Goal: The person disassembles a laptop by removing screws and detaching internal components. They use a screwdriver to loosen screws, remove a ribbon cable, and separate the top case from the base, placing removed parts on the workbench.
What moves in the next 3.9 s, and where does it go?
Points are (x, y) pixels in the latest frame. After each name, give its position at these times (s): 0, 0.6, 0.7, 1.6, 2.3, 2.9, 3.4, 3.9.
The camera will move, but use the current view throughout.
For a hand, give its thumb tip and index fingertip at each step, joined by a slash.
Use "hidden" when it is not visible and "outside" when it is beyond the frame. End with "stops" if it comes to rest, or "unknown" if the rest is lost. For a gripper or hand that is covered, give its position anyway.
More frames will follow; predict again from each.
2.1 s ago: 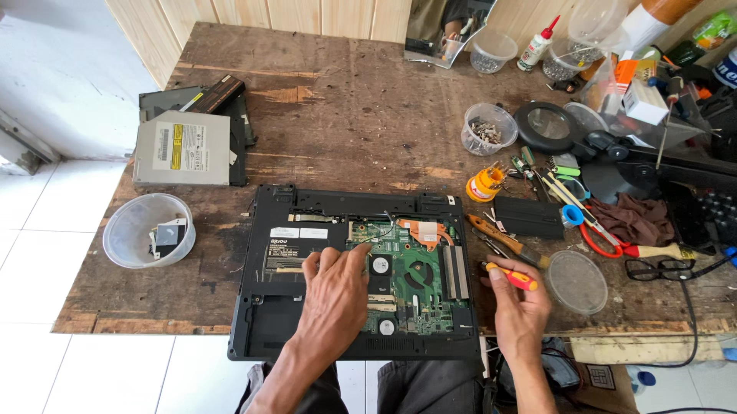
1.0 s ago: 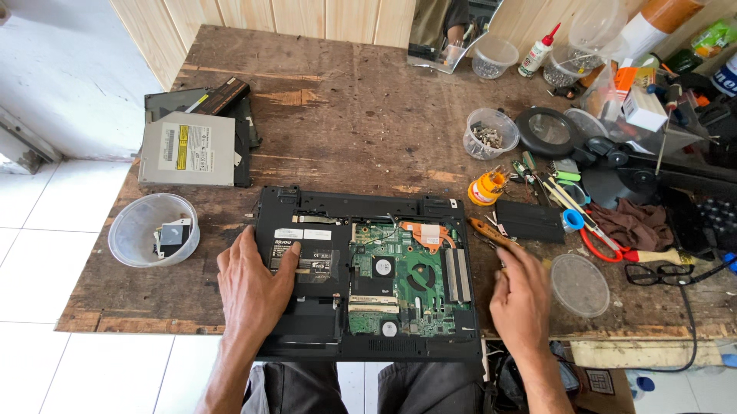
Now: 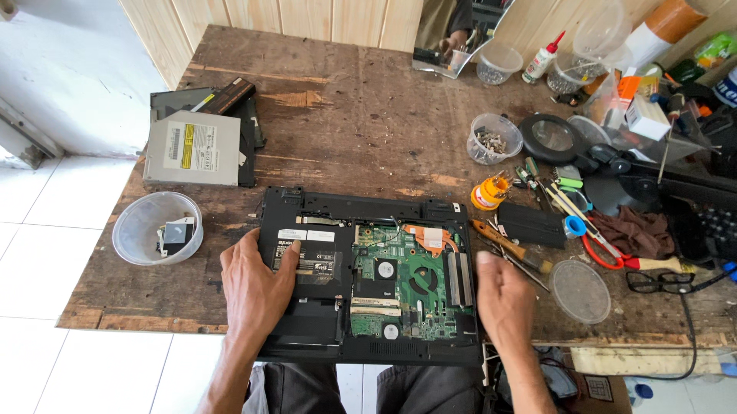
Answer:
black laptop with exposed motherboard: (360, 274) (365, 272) (372, 269) (397, 227) (399, 219) (395, 218) (390, 217) (386, 215)
left hand: (295, 246)/(260, 233) (289, 248)/(261, 238) (291, 245)/(260, 232) (295, 209)/(262, 192) (315, 254)/(262, 218) (289, 248)/(263, 218) (280, 248)/(262, 225) (282, 247)/(261, 223)
right hand: (484, 259)/(474, 268) (459, 262)/(472, 259) (466, 263)/(486, 258) (515, 241)/(532, 223) (511, 227)/(520, 219) (513, 224)/(516, 213) (489, 226)/(515, 217) (531, 234)/(516, 213)

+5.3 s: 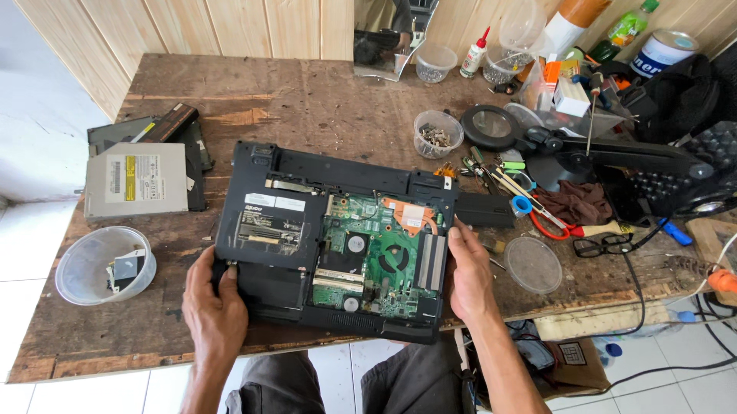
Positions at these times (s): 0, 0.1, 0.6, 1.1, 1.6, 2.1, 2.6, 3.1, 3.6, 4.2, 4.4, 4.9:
black laptop with exposed motherboard: (335, 244) (328, 248) (304, 272) (303, 279) stops
red and yellow screwdriver: hidden hidden (470, 264) (470, 264) (468, 261) (467, 257) (464, 267) (452, 269) (469, 248) (469, 243) (474, 262) (450, 296)
left hand: (227, 272)/(213, 247) (223, 281)/(209, 254) (200, 318)/(188, 293) (200, 333)/(181, 304) (315, 250)/(321, 224) (374, 248)/(371, 243) (410, 246)/(406, 229) (434, 234)/(437, 240) (429, 251)/(435, 248) (438, 246)/(447, 233) (447, 247)/(454, 243) (435, 281)/(440, 283)
right hand: (454, 232)/(446, 214) (445, 234)/(438, 215) (396, 238)/(397, 220) (398, 240)/(397, 225) (443, 256)/(449, 240) (470, 270)/(475, 255) (468, 282)/(465, 256) (449, 274)/(442, 265) (460, 247)/(457, 240) (460, 243)/(459, 239) (452, 254)/(449, 254) (434, 296)/(425, 281)

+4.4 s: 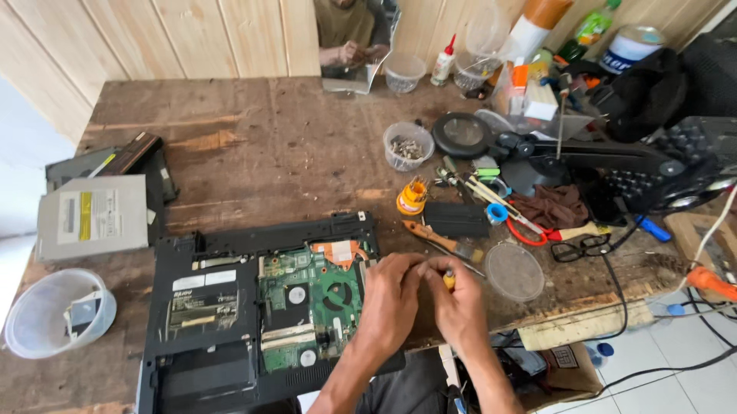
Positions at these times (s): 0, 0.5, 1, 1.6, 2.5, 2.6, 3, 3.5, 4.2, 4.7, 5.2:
red and yellow screwdriver: (448, 279) (422, 318) (412, 326) (404, 329) (390, 324) (390, 323) (387, 272) (364, 248) (349, 243) stops
left hand: (419, 267)/(427, 261) (407, 304)/(413, 305) (385, 309)/(391, 311) (376, 306)/(381, 310) (367, 304)/(371, 310) (368, 304)/(373, 310) (357, 285)/(364, 284) (341, 279)/(341, 241) (333, 275)/(327, 238) (354, 273)/(352, 268) (349, 272)/(348, 268)
right hand: (428, 271)/(425, 271) (409, 317)/(400, 302) (398, 329)/(396, 308) (392, 334)/(400, 321) (384, 329)/(386, 320) (384, 326)/(385, 319) (382, 274)/(392, 255) (361, 255)/(370, 234) (352, 247)/(350, 230) (342, 231)/(354, 237) (338, 239)/(355, 241)

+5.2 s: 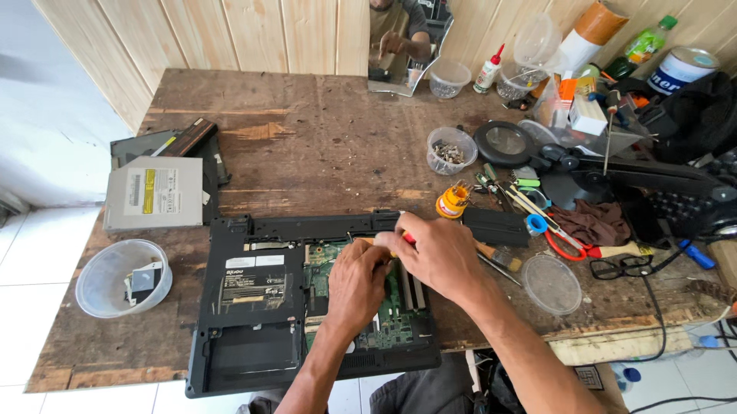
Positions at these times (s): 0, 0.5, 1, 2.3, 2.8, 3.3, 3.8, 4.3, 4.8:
red and yellow screwdriver: (407, 237) (405, 242) (403, 240) (405, 238) (407, 241) (405, 242) (412, 240) (417, 239) (434, 244)
right hand: (387, 235)/(402, 238) (389, 235)/(390, 238) (396, 244)/(395, 231) (390, 235)/(396, 235) (395, 244)/(398, 234) (389, 247)/(394, 226) (397, 241)/(399, 225) (407, 234)/(406, 220) (434, 238)/(434, 232)

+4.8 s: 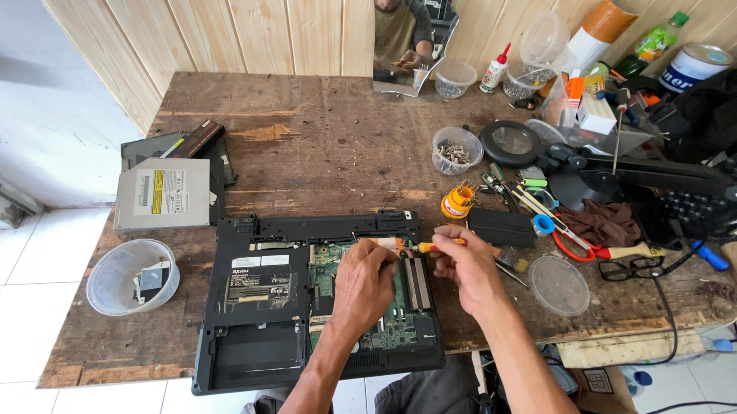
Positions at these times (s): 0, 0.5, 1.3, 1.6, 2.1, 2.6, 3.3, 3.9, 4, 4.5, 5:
red and yellow screwdriver: (436, 245) (456, 261) (457, 261) (458, 262) (443, 244) (438, 240) (405, 215) (413, 218) stops
left hand: (396, 268)/(392, 266) (394, 265)/(393, 268) (384, 267)/(400, 251) (395, 263)/(395, 250) (396, 262)/(395, 246) (396, 258)/(396, 243) (395, 267)/(391, 222) stops
right hand: (436, 238)/(436, 232) (461, 255)/(461, 248) (462, 260)/(461, 250) (462, 258)/(463, 250) (444, 239)/(446, 236) (433, 233)/(434, 231) (402, 220)/(397, 206) (396, 209)/(408, 214) (398, 212)/(409, 217) (407, 220)/(404, 213) (411, 221)/(409, 207)

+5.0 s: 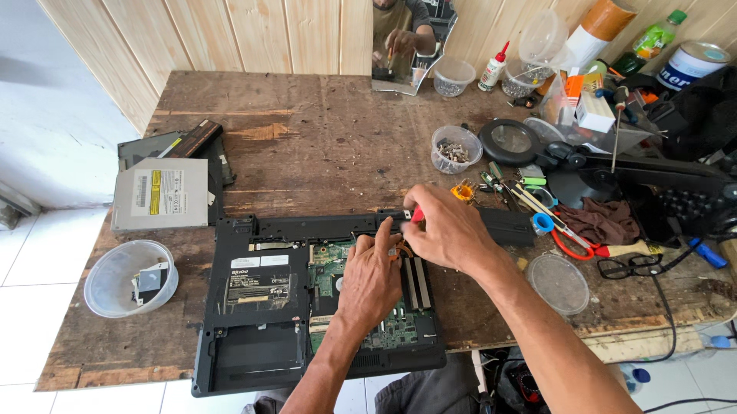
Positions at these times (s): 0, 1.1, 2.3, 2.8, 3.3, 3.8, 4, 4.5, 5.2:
red and yellow screwdriver: (416, 216) (421, 220) (465, 262) stops
left hand: (393, 264)/(392, 218) (400, 250)/(394, 211) (403, 250)/(416, 229) (394, 254)/(412, 232) (395, 252)/(412, 235) (400, 252)/(412, 243) (396, 251)/(410, 242) (407, 245)/(397, 245) (404, 249)/(409, 235)
right hand: (411, 219)/(409, 206) (421, 224)/(413, 211) (464, 263)/(468, 252) stops

